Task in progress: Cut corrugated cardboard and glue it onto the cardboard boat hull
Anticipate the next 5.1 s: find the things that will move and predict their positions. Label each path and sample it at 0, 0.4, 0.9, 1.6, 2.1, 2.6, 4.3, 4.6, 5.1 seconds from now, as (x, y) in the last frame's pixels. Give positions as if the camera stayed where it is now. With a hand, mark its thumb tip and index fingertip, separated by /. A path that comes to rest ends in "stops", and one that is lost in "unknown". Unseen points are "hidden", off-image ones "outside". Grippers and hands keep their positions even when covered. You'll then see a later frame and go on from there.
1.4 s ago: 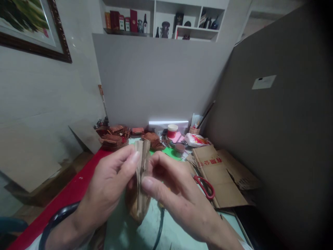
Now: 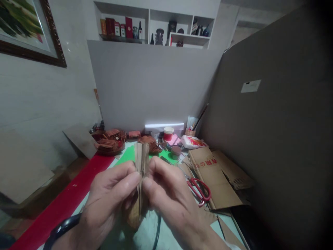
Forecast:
brown corrugated cardboard strip: (141, 177) (142, 175) (140, 176) (141, 177) (141, 177) (139, 180) (149, 144) (140, 149) (133, 160)
left hand: (136, 175)/(130, 198) (138, 177)/(132, 198) (140, 169)/(130, 189) (139, 168)/(137, 185) (136, 169)/(134, 189) (135, 170)/(132, 187) (108, 126)/(103, 124) (135, 164)/(135, 140) (136, 166)/(144, 158)
right hand: (145, 177)/(157, 192) (148, 180)/(151, 195) (144, 182)/(150, 197) (147, 178)/(152, 194) (145, 181)/(148, 193) (141, 182)/(149, 196) (179, 150)/(171, 141) (153, 173)/(144, 145) (133, 187)/(131, 155)

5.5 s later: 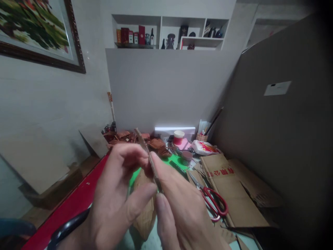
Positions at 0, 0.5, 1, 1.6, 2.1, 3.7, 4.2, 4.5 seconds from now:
brown corrugated cardboard strip: (151, 163) (152, 164) (150, 182) (157, 190) (167, 190) (177, 195) (172, 190) (168, 193)
left hand: (153, 174)/(149, 159) (150, 174)/(160, 177) (147, 171)/(151, 185) (158, 167)/(156, 178) (166, 171)/(166, 170) (172, 194)/(179, 184) (166, 203)/(170, 198) (151, 202)/(156, 194)
right hand: (157, 195)/(149, 156) (156, 187)/(148, 157) (156, 188)/(152, 182) (163, 173)/(168, 186) (170, 168)/(175, 179) (183, 195)/(185, 209) (180, 200)/(183, 210) (171, 206)/(176, 216)

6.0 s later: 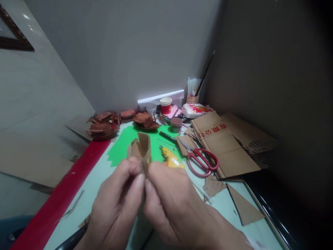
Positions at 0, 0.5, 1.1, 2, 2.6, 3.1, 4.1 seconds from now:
brown corrugated cardboard strip: (145, 165) (145, 168) (145, 172) (144, 171) (144, 167) (144, 172) (148, 168)
left hand: (140, 172)/(147, 182) (141, 173)/(148, 187) (140, 173)/(143, 187) (139, 173)/(146, 193) (139, 176)/(146, 189) (139, 180)/(139, 189) (140, 185)/(149, 199)
right hand: (149, 185)/(151, 203) (152, 185)/(166, 201) (152, 185)/(172, 199) (147, 187)/(161, 205) (146, 190)/(150, 210) (153, 190)/(166, 209) (153, 189)/(157, 217)

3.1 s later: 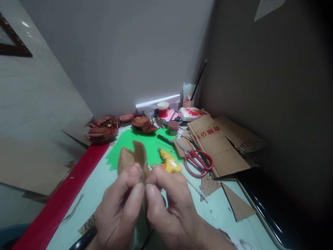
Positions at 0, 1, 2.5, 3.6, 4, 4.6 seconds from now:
brown corrugated cardboard strip: (143, 172) (147, 168) (144, 172) (144, 171) (143, 180) (142, 184)
left hand: (139, 180)/(139, 189) (140, 184)/(149, 196) (134, 190)/(137, 189) (137, 189)/(145, 199) (137, 193)/(146, 210) (135, 182)/(141, 200)
right hand: (152, 187)/(163, 203) (152, 186)/(156, 210) (144, 198)/(152, 214) (148, 192)/(157, 221) (149, 198)/(166, 223) (145, 189)/(157, 217)

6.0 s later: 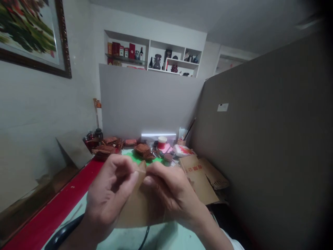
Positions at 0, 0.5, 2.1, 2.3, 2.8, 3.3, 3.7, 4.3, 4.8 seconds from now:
brown corrugated cardboard strip: (142, 201) (187, 183) (167, 169) (167, 169) (165, 172) (165, 172) (167, 172) (166, 178) (166, 176)
left hand: (136, 170)/(133, 173) (171, 169)/(176, 139) (167, 152)/(173, 147) (168, 156)/(175, 147) (162, 158)/(169, 150) (162, 157)/(169, 151) (171, 156)/(180, 156) (169, 152)/(171, 138) (159, 143)/(172, 152)
right hand: (147, 179)/(146, 187) (180, 145)/(181, 162) (167, 160)/(174, 162) (168, 160)/(175, 162) (169, 159)/(175, 162) (168, 161)/(174, 162) (168, 165)/(174, 159) (168, 160)/(167, 153) (210, 135)/(209, 137)

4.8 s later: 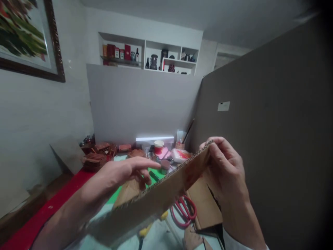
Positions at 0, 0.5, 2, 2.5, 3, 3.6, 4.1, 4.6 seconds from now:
brown corrugated cardboard strip: (153, 200) (170, 167) (133, 199) (129, 199) (134, 196) (146, 199) (148, 216) (155, 219)
left hand: (137, 160)/(160, 168) (131, 168)/(140, 173) unknown
right hand: (210, 144)/(208, 145) (233, 146)/(239, 134) (135, 208)/(142, 163) (132, 208)/(142, 170) (144, 189)/(144, 184) (162, 186)/(155, 195) (162, 194)/(155, 202) (161, 196)/(155, 202)

